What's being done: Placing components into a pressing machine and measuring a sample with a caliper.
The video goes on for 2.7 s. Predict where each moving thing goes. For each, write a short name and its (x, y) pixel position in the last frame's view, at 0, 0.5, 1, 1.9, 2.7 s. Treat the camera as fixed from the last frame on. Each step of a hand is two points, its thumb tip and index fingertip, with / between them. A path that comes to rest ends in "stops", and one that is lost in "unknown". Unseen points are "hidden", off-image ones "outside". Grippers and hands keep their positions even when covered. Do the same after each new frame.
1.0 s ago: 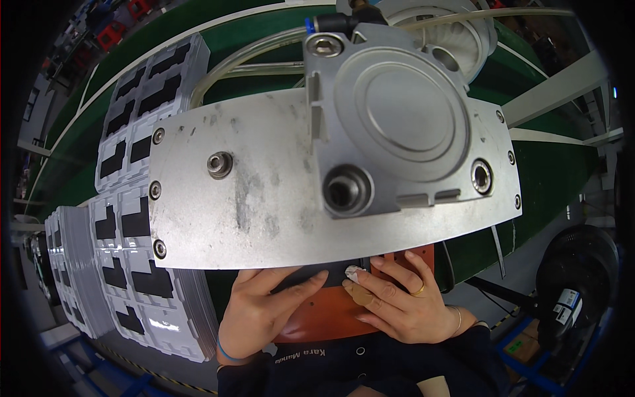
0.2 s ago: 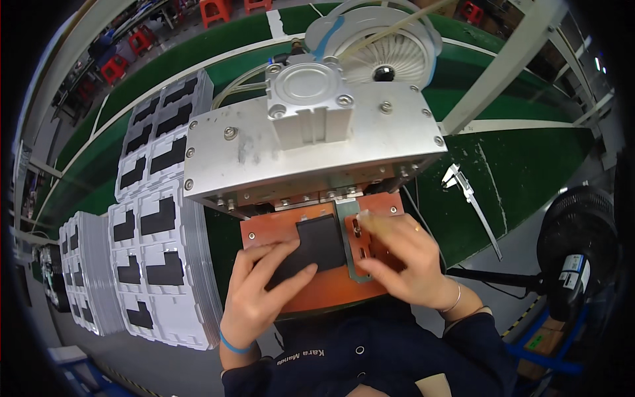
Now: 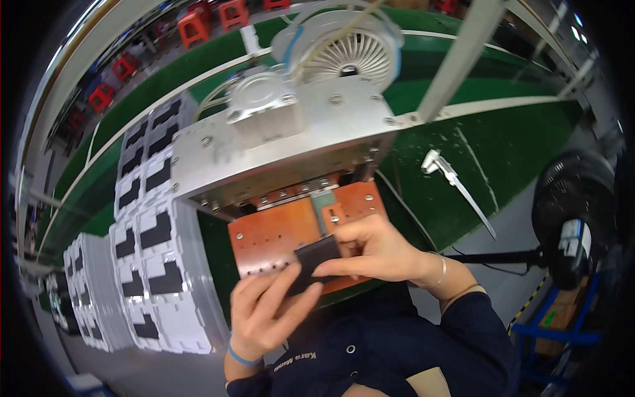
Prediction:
flat black battery: (308, 267) (292, 299) (276, 271) (288, 277) (286, 278)
silver digital caliper: (457, 185) (457, 185) (461, 181) (382, 214) (382, 212)
left hand: (298, 297)/(302, 283) (294, 310)/(289, 273) (283, 250)/(276, 234) (296, 255)/(296, 242) (295, 256)/(295, 242)
right hand: (319, 276)/(320, 261) (378, 250)/(378, 230) (461, 190)/(465, 177) (380, 231)/(392, 200) (378, 229)/(392, 201)

